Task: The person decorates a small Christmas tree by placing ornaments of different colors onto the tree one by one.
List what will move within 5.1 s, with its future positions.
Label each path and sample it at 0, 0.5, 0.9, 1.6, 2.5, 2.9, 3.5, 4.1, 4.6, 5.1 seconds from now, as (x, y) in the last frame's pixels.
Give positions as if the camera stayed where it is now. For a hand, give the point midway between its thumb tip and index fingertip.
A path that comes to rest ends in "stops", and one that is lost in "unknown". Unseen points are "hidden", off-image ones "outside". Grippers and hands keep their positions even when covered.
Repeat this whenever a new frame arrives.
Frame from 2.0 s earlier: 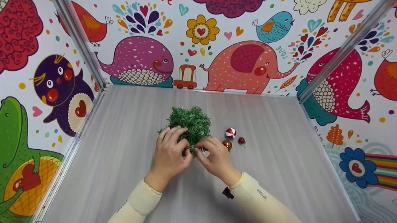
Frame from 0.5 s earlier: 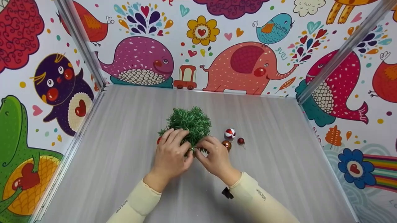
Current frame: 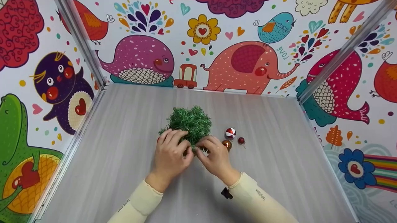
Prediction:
left hand: (188, 149) (189, 149) (191, 150) (196, 143) (196, 142) (198, 142) (198, 142) (198, 142) (197, 141) (192, 143)
right hand: (196, 150) (196, 151) (201, 150) (219, 152) (230, 148) (224, 144) (224, 147) stops

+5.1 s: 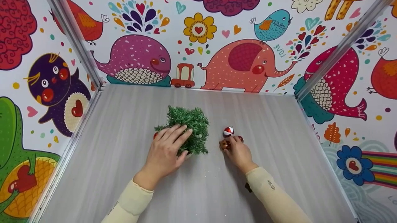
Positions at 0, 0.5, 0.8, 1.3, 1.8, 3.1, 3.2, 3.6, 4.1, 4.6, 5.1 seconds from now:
shiny copper ball ornament: (225, 144) (224, 145) (225, 145) (224, 145) (225, 145) (225, 145) (225, 145) (225, 145) (223, 144) (219, 145) (213, 148)
left hand: (189, 143) (184, 143) (182, 143) (177, 142) (174, 142) (176, 143) (176, 143) (177, 143) (178, 142) (179, 143) (184, 148)
right hand: (225, 147) (225, 147) (225, 147) (225, 147) (225, 147) (225, 148) (225, 148) (225, 148) (223, 147) (219, 148) (213, 151)

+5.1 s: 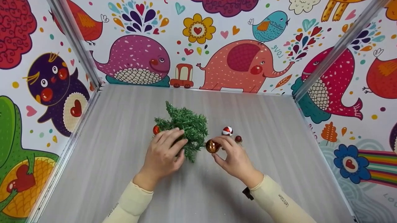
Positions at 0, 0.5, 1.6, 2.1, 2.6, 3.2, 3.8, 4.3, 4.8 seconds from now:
shiny copper ball ornament: (212, 146) (206, 150) (202, 156) (199, 162) (184, 161) (187, 167) (186, 165) stops
left hand: (184, 147) (189, 154) (186, 153) (186, 156) (186, 156) (182, 157) (182, 155) (183, 152) (183, 151)
right hand: (212, 150) (207, 154) (203, 159) (198, 165) (191, 163) (191, 160) (192, 158) (192, 155) (193, 154)

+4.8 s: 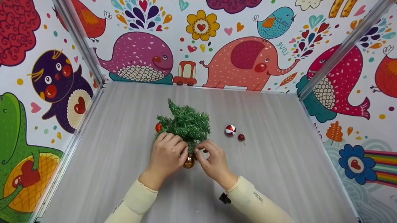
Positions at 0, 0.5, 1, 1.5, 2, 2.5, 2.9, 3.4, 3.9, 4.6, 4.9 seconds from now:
right hand: (196, 152) (195, 154) (195, 153) (195, 153) (193, 156) (196, 153) (194, 155) (194, 156) (202, 154) (220, 155) (236, 147)

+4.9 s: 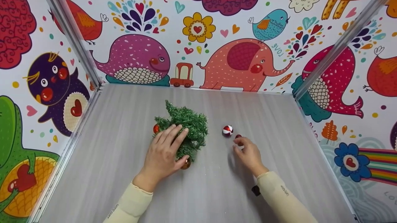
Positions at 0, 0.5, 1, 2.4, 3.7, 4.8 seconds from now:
right hand: (234, 147) (239, 139) stops

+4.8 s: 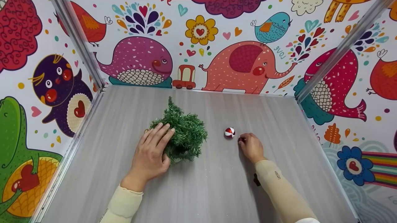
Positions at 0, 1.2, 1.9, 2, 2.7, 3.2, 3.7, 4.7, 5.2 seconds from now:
small dark red ball ornament: (241, 140) (217, 141) (198, 144) (196, 145) (190, 147) (187, 146) (189, 145) (184, 151) (182, 154)
left hand: (168, 144) (168, 144) (169, 143) (169, 143) (173, 144) (173, 152) (173, 150) stops
right hand: (241, 142) (216, 144) (198, 147) (196, 147) (190, 149) (188, 149) (189, 149) (180, 154) (182, 150)

